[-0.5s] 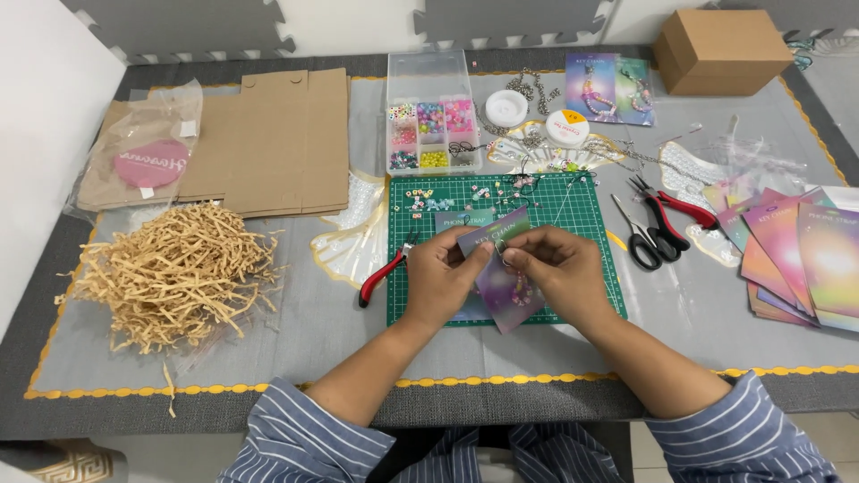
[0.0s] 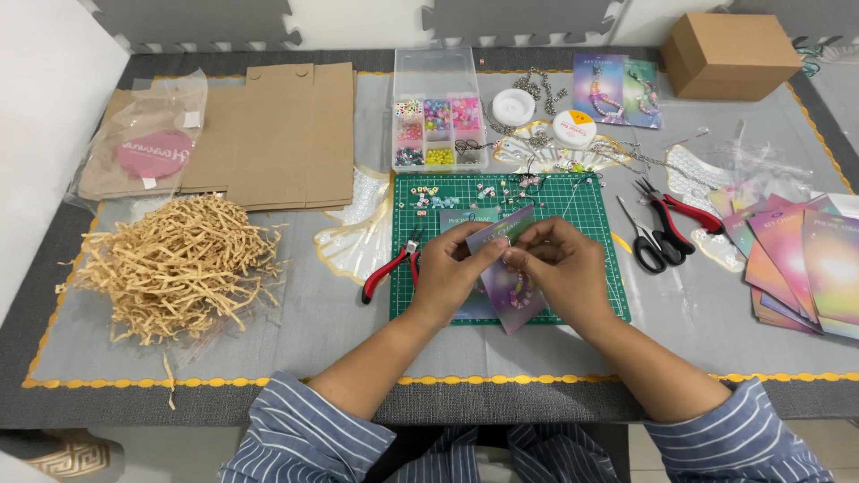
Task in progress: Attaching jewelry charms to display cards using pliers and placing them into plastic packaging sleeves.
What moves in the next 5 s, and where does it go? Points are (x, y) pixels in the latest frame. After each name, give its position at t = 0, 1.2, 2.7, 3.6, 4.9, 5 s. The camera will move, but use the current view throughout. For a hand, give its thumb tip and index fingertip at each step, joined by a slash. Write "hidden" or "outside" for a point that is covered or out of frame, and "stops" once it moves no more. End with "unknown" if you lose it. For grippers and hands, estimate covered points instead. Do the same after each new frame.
purple display card with beaded keychain: (509, 272) (501, 255) (534, 262) (535, 263) (544, 261) (544, 261)
left hand: (502, 243)/(502, 231) (497, 261)/(466, 200) (476, 308)/(470, 230) (526, 299)/(531, 242) (784, 328)/(801, 283) (784, 328)/(796, 275)
right hand: (505, 254)/(518, 242) (515, 257)/(533, 222) (555, 256)/(552, 228) (558, 249)/(556, 226) (822, 284)/outside (816, 282)/(846, 257)

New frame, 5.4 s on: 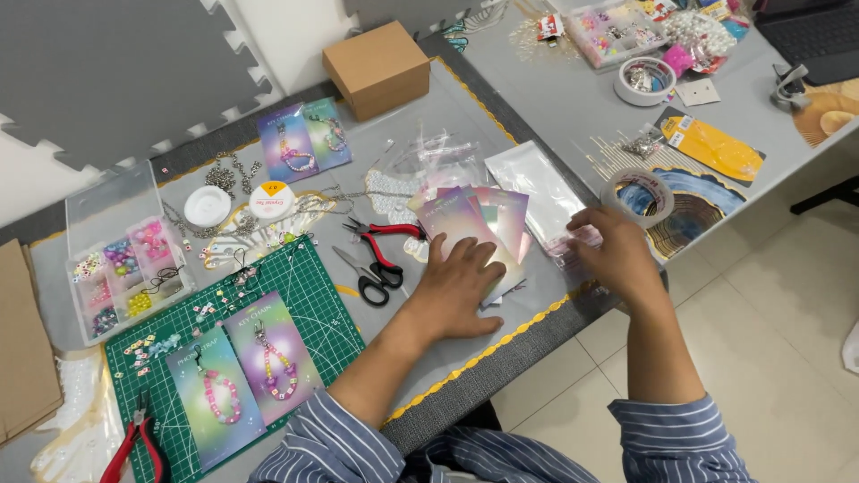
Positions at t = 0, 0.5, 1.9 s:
left hand: (499, 320)/(503, 271) (556, 256)/(554, 234) (557, 239)/(553, 238)

